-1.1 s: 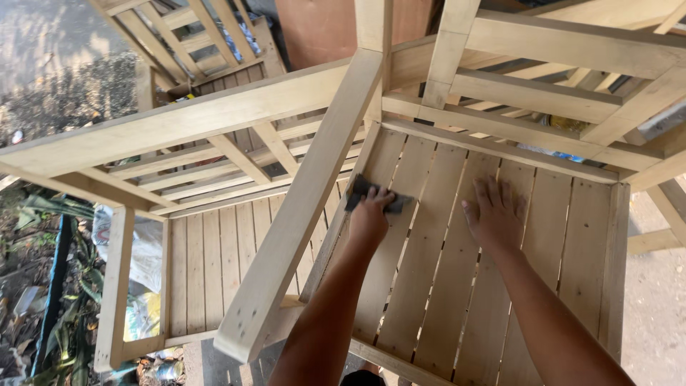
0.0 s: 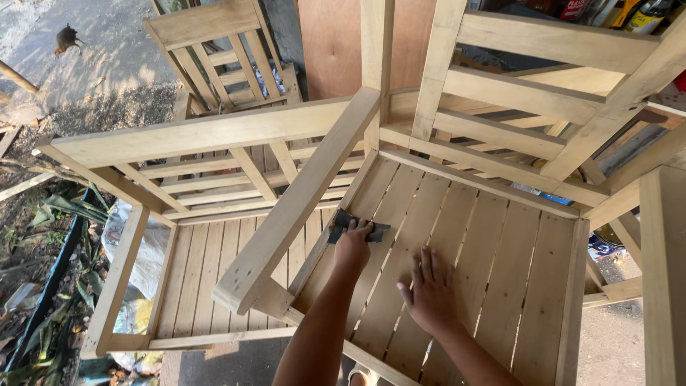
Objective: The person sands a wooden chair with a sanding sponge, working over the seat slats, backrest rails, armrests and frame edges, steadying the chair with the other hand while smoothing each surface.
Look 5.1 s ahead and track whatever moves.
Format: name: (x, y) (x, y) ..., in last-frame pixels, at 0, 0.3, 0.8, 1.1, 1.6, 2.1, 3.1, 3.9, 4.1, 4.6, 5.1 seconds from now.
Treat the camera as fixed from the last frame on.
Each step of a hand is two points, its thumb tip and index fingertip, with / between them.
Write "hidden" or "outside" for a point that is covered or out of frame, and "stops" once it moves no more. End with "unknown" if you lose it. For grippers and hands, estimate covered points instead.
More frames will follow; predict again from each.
dark sanding sponge: (358, 229) (353, 259) (344, 273) (349, 247) (350, 252) (348, 257) (343, 277) (364, 274) (355, 314) stops
left hand: (361, 239)/(372, 224) (357, 269)/(368, 250) (348, 285)/(361, 269) (352, 258)/(364, 241) (348, 269)/(360, 251) (344, 274)/(359, 258) (341, 296)/(357, 276) (365, 297)/(377, 279) (361, 324)/(374, 304) (351, 329)/(367, 310) (353, 318)/(371, 302)
right hand: (400, 284)/(415, 254) (393, 288)/(406, 255) (395, 285)/(407, 254) (395, 289)/(406, 262) (388, 298)/(405, 270) (385, 300)/(404, 272) (384, 301)/(401, 274) (402, 294)/(411, 271) (409, 298)/(413, 273) (414, 299)/(415, 273) (414, 303)/(414, 273)

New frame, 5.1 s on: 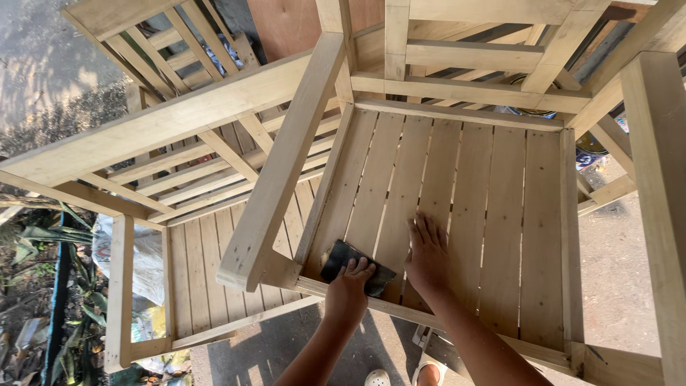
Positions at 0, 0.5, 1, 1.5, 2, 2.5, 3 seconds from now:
dark sanding sponge: (357, 269) (354, 264) (354, 256) (357, 229) (361, 217) stops
left hand: (361, 275)/(376, 256) (358, 280)/(372, 254) (360, 271)/(369, 248) (362, 244)/(371, 221) (370, 228)/(372, 206) (370, 227)/(374, 203) (373, 230)/(377, 208)
right hand: (417, 247)/(412, 219) (411, 231)/(406, 209) (407, 212)/(410, 187) stops

